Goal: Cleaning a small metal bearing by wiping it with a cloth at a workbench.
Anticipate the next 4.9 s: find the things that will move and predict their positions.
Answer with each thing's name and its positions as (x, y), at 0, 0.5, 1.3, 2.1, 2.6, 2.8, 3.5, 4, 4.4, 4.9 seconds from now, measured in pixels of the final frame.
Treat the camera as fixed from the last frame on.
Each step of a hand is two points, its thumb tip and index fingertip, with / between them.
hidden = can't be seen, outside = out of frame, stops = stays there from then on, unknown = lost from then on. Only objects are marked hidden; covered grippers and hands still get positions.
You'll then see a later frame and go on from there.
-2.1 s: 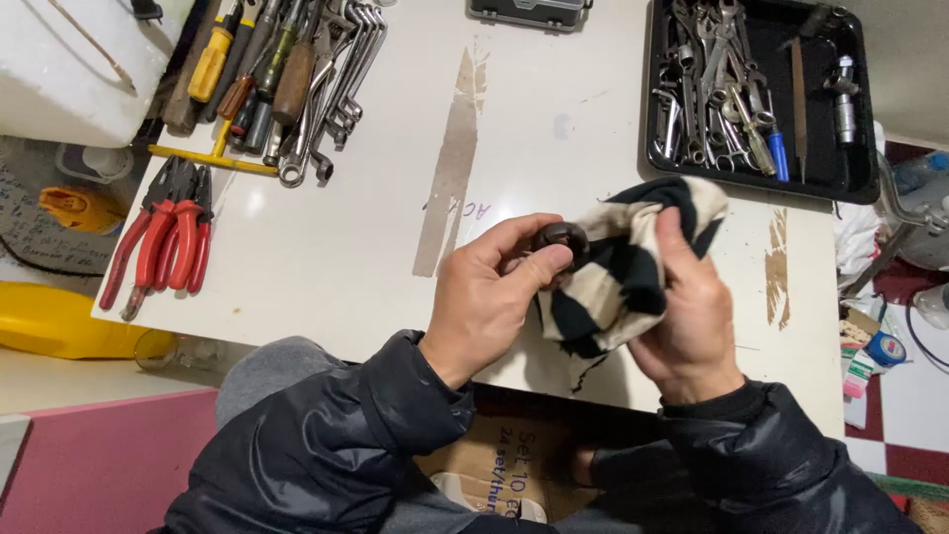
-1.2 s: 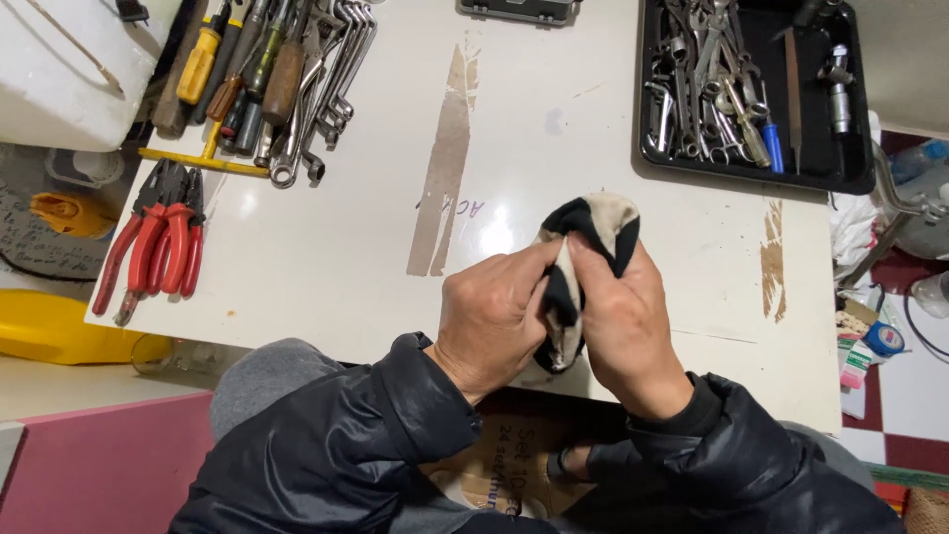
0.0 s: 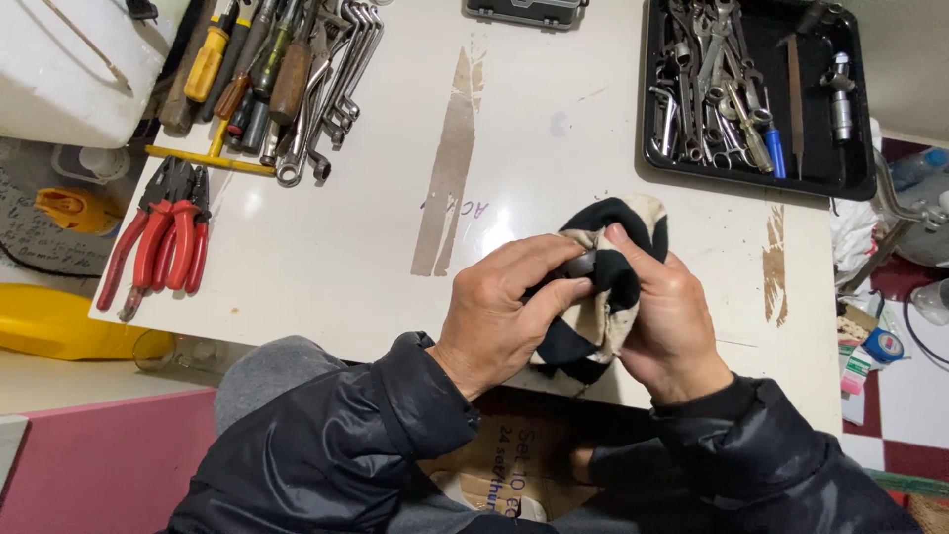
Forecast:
small dark metal bearing ring: (575, 266) (572, 267) (567, 269) (562, 267) (559, 266) (558, 266) (554, 261) (566, 279) stops
black and cream striped cloth: (602, 288) (586, 276) (602, 278) (574, 276) (570, 315) (579, 330) (587, 292) (583, 303) (582, 308) (580, 296)
left hand: (589, 277)/(584, 241) (559, 278)/(562, 270) (579, 273)/(577, 258) (562, 268)/(575, 244) (562, 274)/(575, 262) (567, 268)/(565, 254) (554, 243)/(550, 243) (567, 250)/(569, 268) (566, 246)/(566, 266) (561, 232)/(581, 264)
right hand: (620, 222)/(595, 239) (571, 238)/(561, 234) (608, 219)/(581, 237) (584, 256)/(584, 205) (587, 240)/(563, 233) (600, 224)/(568, 225) (590, 259)/(586, 233) (606, 240)/(591, 235) (596, 234)/(585, 230) (577, 254)/(578, 231)

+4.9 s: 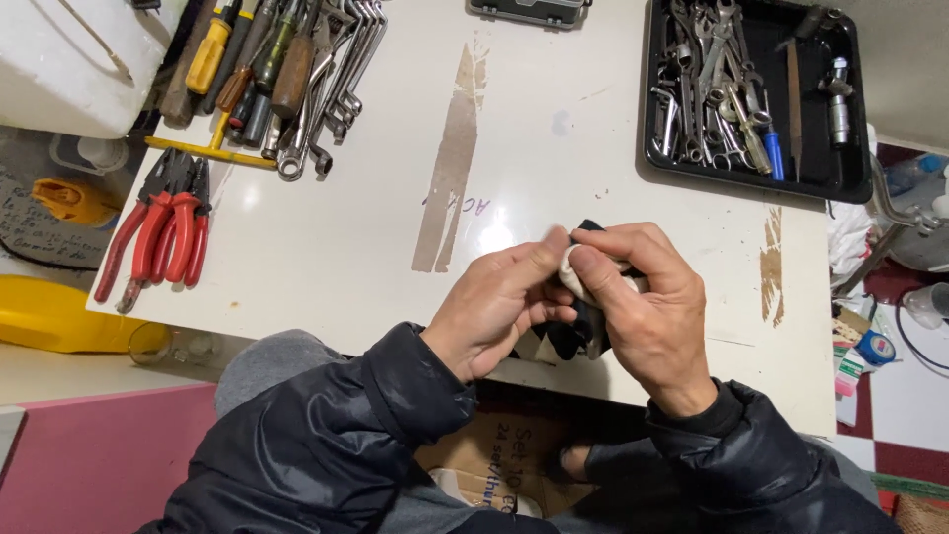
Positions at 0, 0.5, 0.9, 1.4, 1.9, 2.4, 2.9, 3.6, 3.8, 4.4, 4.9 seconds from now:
small dark metal bearing ring: (565, 276) (563, 275) (551, 263) (541, 262) (547, 275) (552, 287) (558, 300) (575, 273) (576, 250) hidden hidden
black and cream striped cloth: (581, 292) (591, 308) (608, 294) (622, 259) (558, 289) (568, 295) (591, 321) (594, 301) (599, 288) (580, 294) (578, 297)
left hand: (562, 229)/(581, 261) (565, 221)/(581, 268) (541, 216)/(571, 269) (515, 201)/(573, 283) (530, 216)/(561, 240) (548, 229)/(556, 275) (574, 252)/(577, 298) (567, 249)/(586, 273) (566, 250)/(572, 256) (573, 260)/(576, 252) (584, 271)/(581, 263)
right hand: (579, 250)/(580, 227) (623, 222)/(602, 223) (655, 204)/(630, 204) (639, 221)/(608, 195) (600, 285)/(550, 242) (567, 294)/(563, 261) (594, 272)/(594, 250) (612, 231)/(599, 234) (646, 221)/(635, 211) (605, 230)/(591, 225) (604, 228)/(587, 233)

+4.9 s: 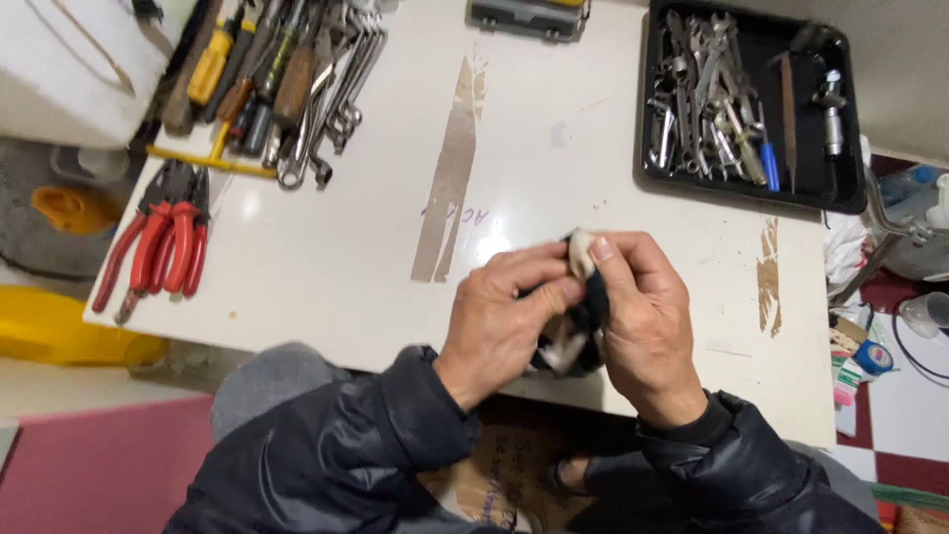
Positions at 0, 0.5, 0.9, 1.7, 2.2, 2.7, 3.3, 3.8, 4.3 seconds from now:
small dark metal bearing ring: hidden (560, 249) (543, 253) (550, 256) (556, 258) (545, 265) (524, 250) (506, 237) (528, 242)
black and cream striped cloth: (577, 307) (575, 295) (575, 301) (566, 311) (583, 344) (571, 325) (596, 294) (579, 277) (575, 299)
left hand: (582, 281)/(580, 274) (548, 248)/(557, 254) (532, 226)/(552, 225) (562, 237)/(569, 246) (576, 274)/(561, 227) (549, 219)/(564, 255) (561, 274)/(565, 294) (499, 189)/(522, 216) (510, 203)/(538, 237)
right hand: (602, 239)/(585, 244) (624, 220)/(611, 228) (584, 245)/(587, 229) (581, 261)/(577, 259) (584, 270)/(567, 256) (597, 260)/(583, 249) (650, 240)/(621, 241) (627, 256)/(633, 249) (589, 276)/(570, 240)

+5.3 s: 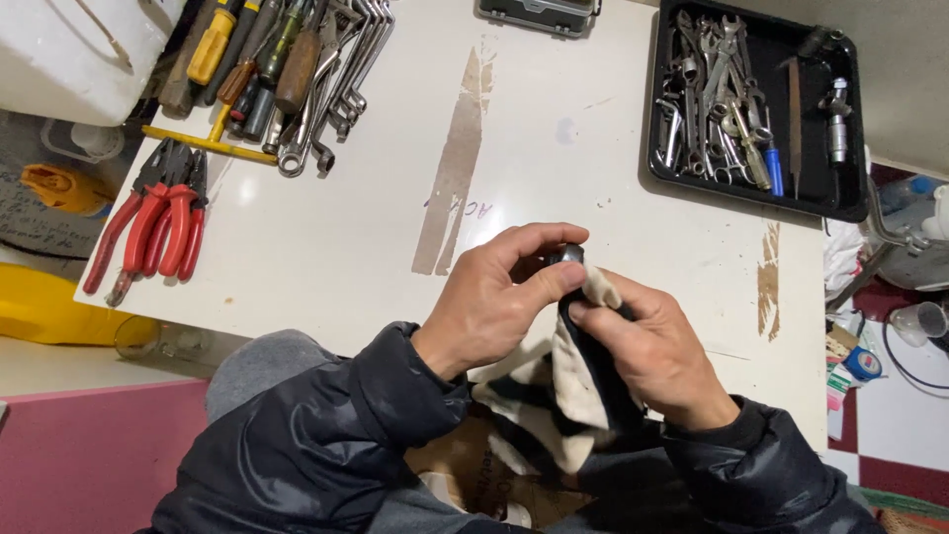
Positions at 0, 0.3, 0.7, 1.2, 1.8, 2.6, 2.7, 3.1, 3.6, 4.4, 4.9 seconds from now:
small dark metal bearing ring: (565, 260) (555, 287) (575, 258) (554, 267) (572, 256) (569, 267) (565, 268) (557, 280) (578, 264) (559, 298) (571, 253)
black and cream striped cloth: (571, 374) (574, 352) (598, 373) (566, 336) (581, 367) (616, 329) (632, 290) (583, 304) (590, 327) (569, 336) (604, 323)
left hand: (582, 267)/(580, 235) (577, 248)/(572, 271) (589, 269)/(587, 225) (564, 230)/(574, 241) (584, 265)/(580, 239) (566, 241)/(577, 243) (559, 229)/(574, 259) (564, 230)/(569, 273) (588, 268)/(594, 248) (582, 251)/(577, 284) (565, 245)/(567, 219)
right hand: (580, 315)/(565, 308) (572, 322)/(547, 285) (598, 296)/(587, 285) (577, 300)/(572, 266) (594, 312)/(566, 271) (656, 261)/(641, 225) (659, 268)/(662, 204) (610, 302)/(583, 268) (598, 302)/(597, 260) (612, 291)/(586, 294) (619, 263)/(627, 240)

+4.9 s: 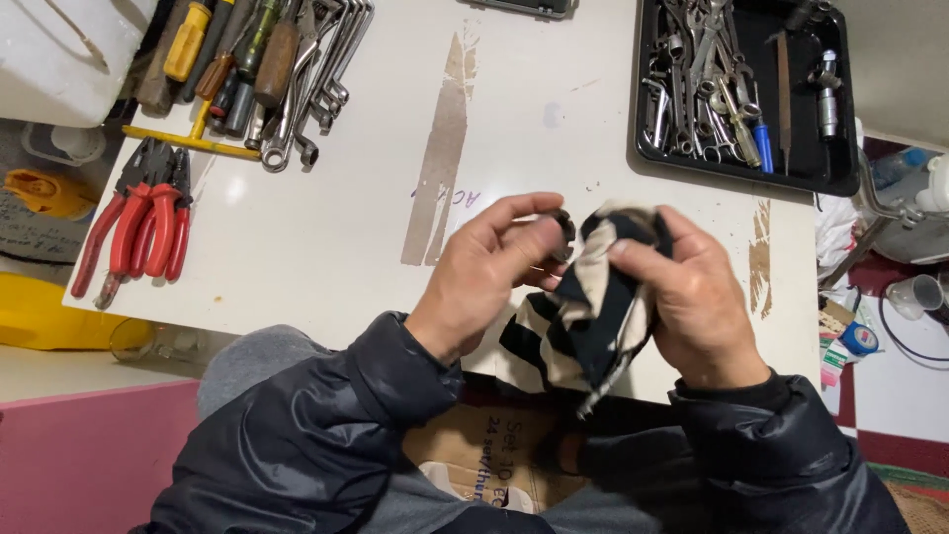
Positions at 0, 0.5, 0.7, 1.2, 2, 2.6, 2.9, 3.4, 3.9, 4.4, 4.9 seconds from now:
small dark metal bearing ring: (558, 234) (558, 251) (574, 250) (572, 252) (563, 246) (488, 179) (486, 186) (491, 205) (527, 226) (549, 237) hidden
black and cream striped cloth: (593, 304) (581, 288) (607, 280) (615, 274) (600, 273) (533, 300) (577, 224) (529, 260) (603, 237) (629, 223) (575, 253)
left hand: (551, 226)/(553, 201) (549, 233)/(573, 230) (559, 237)/(578, 224) (561, 251)/(573, 230) (542, 229)/(568, 219) (459, 166)/(485, 146) (458, 171)/(483, 152) (470, 192)/(488, 178) (506, 206)/(531, 203) (533, 222)/(550, 217) (522, 222)/(545, 212)
right hand: (606, 243)/(614, 219) (590, 261)/(587, 218) (626, 222)/(620, 196) (649, 215)/(646, 196) (596, 238)/(612, 194) (510, 337)/(502, 277) (586, 231)/(603, 226) (513, 259)/(535, 257) (594, 240)/(573, 152) (623, 190)/(635, 122) (563, 264)/(563, 196)

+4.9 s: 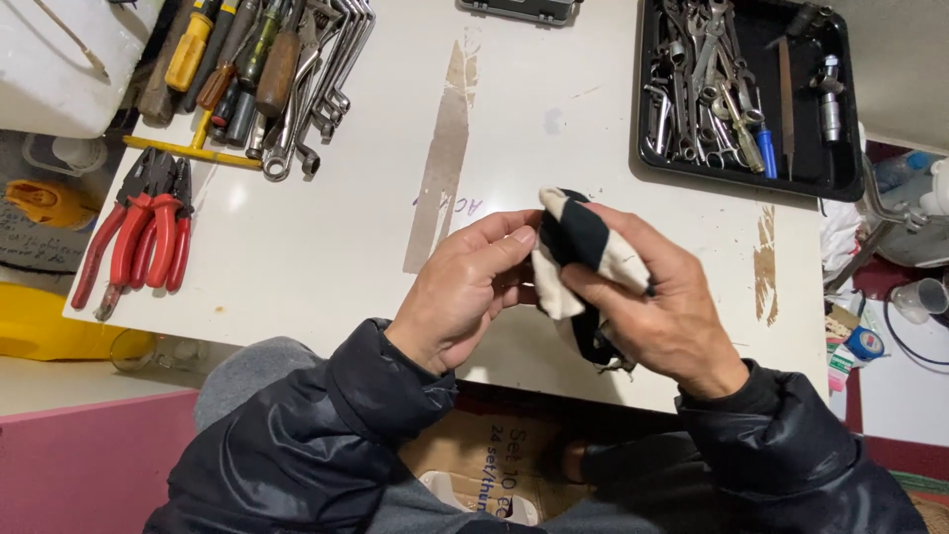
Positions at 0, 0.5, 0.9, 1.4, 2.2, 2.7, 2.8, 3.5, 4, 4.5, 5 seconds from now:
small dark metal bearing ring: hidden hidden hidden hidden (573, 268) (569, 295) (569, 267) (549, 255) (536, 247) hidden hidden
black and cream striped cloth: (584, 264) (585, 272) (598, 285) (609, 301) (619, 331) (611, 322) (613, 327) (585, 305) (614, 289) (588, 320) (585, 300)
left hand: (530, 233)/(553, 222) (541, 223)/(566, 222) (559, 248)/(572, 238) (566, 252)/(573, 244) (592, 286)/(587, 245) (577, 265)/(583, 277) (583, 280)/(583, 264) (552, 238)/(563, 247) (528, 214)/(547, 237) (560, 255)/(560, 245) (560, 251)/(559, 230)
right hand: (572, 276)/(572, 207) (582, 285)/(569, 243) (582, 284)/(578, 251) (588, 280)/(580, 254) (597, 272)/(582, 250) (590, 295)/(592, 270) (595, 283)/(593, 265) (562, 295)/(559, 256) (638, 244)/(630, 218) (568, 304)/(551, 277) (582, 283)/(564, 244)

